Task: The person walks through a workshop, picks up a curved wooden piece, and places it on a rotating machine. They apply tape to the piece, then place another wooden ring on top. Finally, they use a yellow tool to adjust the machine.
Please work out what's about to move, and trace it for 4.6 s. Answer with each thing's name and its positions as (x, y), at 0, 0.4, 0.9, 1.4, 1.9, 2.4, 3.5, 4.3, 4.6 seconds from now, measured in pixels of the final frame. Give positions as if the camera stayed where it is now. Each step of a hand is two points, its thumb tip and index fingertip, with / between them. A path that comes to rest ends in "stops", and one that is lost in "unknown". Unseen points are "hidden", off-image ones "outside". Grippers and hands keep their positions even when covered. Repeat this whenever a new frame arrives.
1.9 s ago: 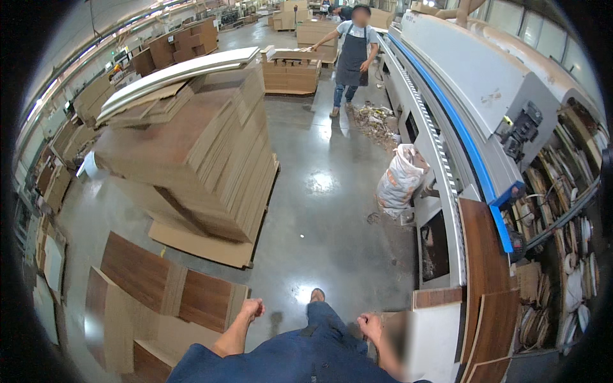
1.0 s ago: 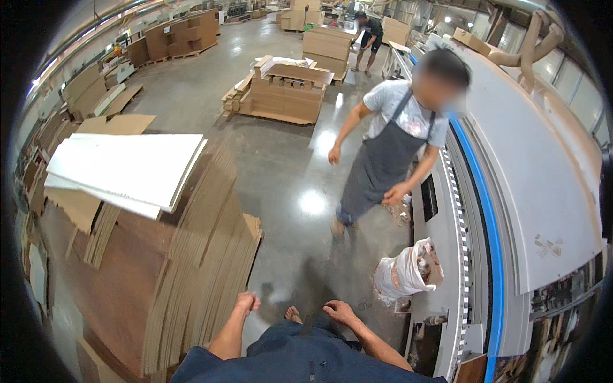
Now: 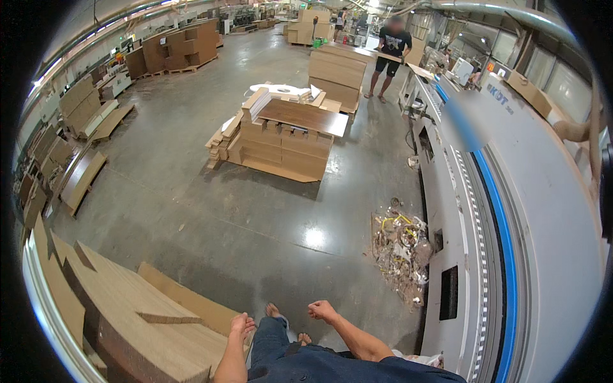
left hand: (246, 313)/(250, 318) (213, 273)/(216, 276) (183, 198)/(185, 201) (163, 207)/(167, 210) (152, 134)/(152, 138) (183, 107)/(183, 111) (242, 63)/(241, 65) (278, 53)/(277, 55) (308, 45)/(307, 47)
right hand: (310, 305)/(309, 309) (326, 261)/(325, 266) (266, 201)/(268, 206) (222, 141)/(222, 145) (206, 142)/(205, 145) (219, 115)/(218, 116) (262, 72)/(261, 73) (294, 10)/(294, 11) (309, 14)/(309, 15)

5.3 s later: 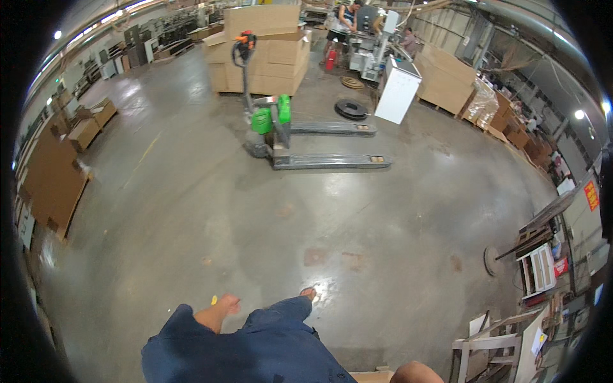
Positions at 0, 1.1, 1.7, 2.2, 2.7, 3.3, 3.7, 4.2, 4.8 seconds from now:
left hand: (241, 298)/(241, 304) (368, 206)/(368, 208) (438, 128)/(436, 131) (419, 144)/(419, 147) (436, 117)/(435, 119) (445, 110)/(442, 111) (443, 102)/(442, 103) (438, 96)/(436, 96) (424, 90)/(425, 91)

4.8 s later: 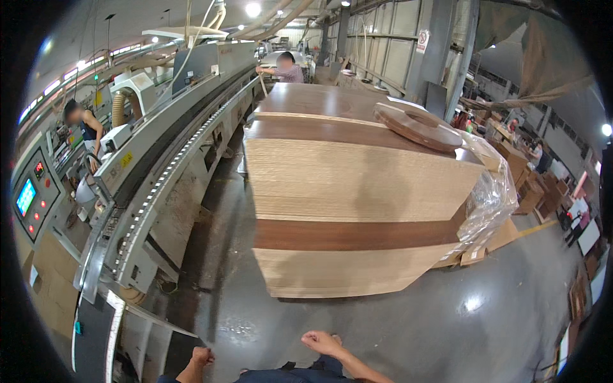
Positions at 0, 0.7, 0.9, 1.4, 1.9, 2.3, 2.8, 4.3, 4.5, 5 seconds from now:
brown edge-banding roll: (419, 124) (419, 124) (419, 124) (419, 124) (416, 124) (422, 125) (430, 146) outside outside (258, 381)
left hand: (211, 348)/(212, 352) (284, 336)/(285, 338) (285, 348)/(286, 350) (305, 373)/(305, 375) (318, 366)/(317, 367) (327, 320)/(330, 324) (398, 172)/(420, 153) outside/(278, 376) outside outside/(250, 371)
right hand: (302, 340)/(302, 340) (362, 293)/(360, 292) (369, 307)/(367, 304) (428, 158)/(432, 145) (406, 140)/(407, 120) (417, 150)/(414, 127) (437, 185)/(432, 151) outside outside (242, 363)/(246, 366)

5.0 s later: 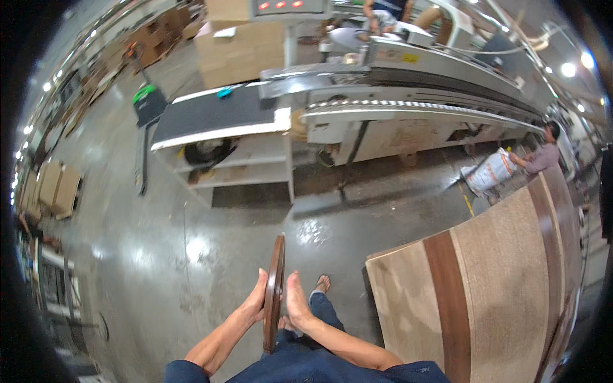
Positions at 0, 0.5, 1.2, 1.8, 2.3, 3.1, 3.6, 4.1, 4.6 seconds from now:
brown edge-banding roll: (274, 293) (367, 208) (429, 148) (474, 147) (517, 149) (551, 194) (557, 217) (559, 224) (560, 226)
left hand: (260, 270)/(283, 282) (360, 196)/(367, 214) (436, 146)/(430, 167) (477, 143)/(467, 154) (513, 147)/(505, 156) (551, 199)/(544, 202) (554, 220)/(550, 223) (556, 225)/(554, 227) (557, 223)/(555, 229)
right hand: (291, 275)/(287, 273) (378, 202)/(354, 203) (452, 169)/(437, 161) (478, 167)/(472, 161) (521, 162)/(516, 158) (554, 213)/(549, 211) (560, 232)/(555, 230) (552, 280)/(552, 277) (569, 252)/(567, 252)

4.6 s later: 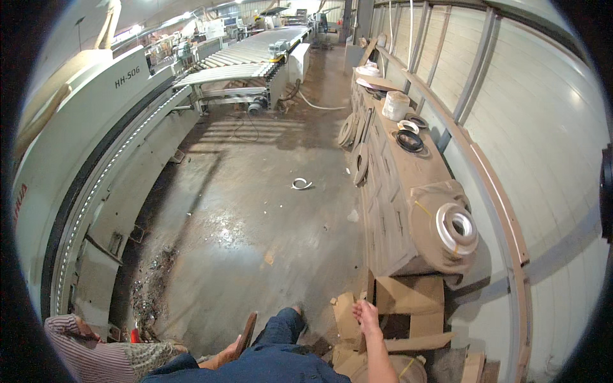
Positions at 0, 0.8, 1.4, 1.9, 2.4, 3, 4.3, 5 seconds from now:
brown edge-banding roll: (246, 336) (283, 200) (298, 146) (301, 110) (313, 85) (319, 75) (323, 56) (323, 49)
left hand: (240, 329)/(248, 345) (277, 197)/(286, 207) (293, 144)/(301, 151) (298, 108)/(304, 112) (311, 83)/(315, 88) (319, 73)/(321, 77) (323, 56)/(325, 58) (323, 48)/(324, 50)
right hand: (363, 302)/(358, 303) (366, 183)/(364, 187) (348, 110)/(346, 114) (345, 88)/(343, 91) (340, 71)/(339, 73) (345, 66)/(344, 67) (342, 50)/(342, 51) (339, 44)/(338, 45)

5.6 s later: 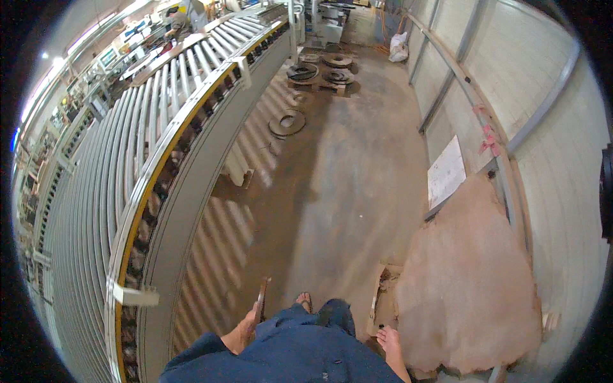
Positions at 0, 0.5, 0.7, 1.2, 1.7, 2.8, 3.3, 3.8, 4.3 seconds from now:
brown edge-banding roll: (263, 304) (294, 192) (310, 163) (336, 96) (363, 44) (378, 26) (379, 24) (376, 14) (372, 18)
right hand: (386, 326)/(382, 329) (402, 228)/(398, 231) (404, 167)/(402, 171) (411, 131)/(410, 133) (410, 94)/(409, 95) (404, 59)/(404, 59) (398, 38)/(399, 38) (394, 33)/(394, 33) (387, 27)/(388, 26)

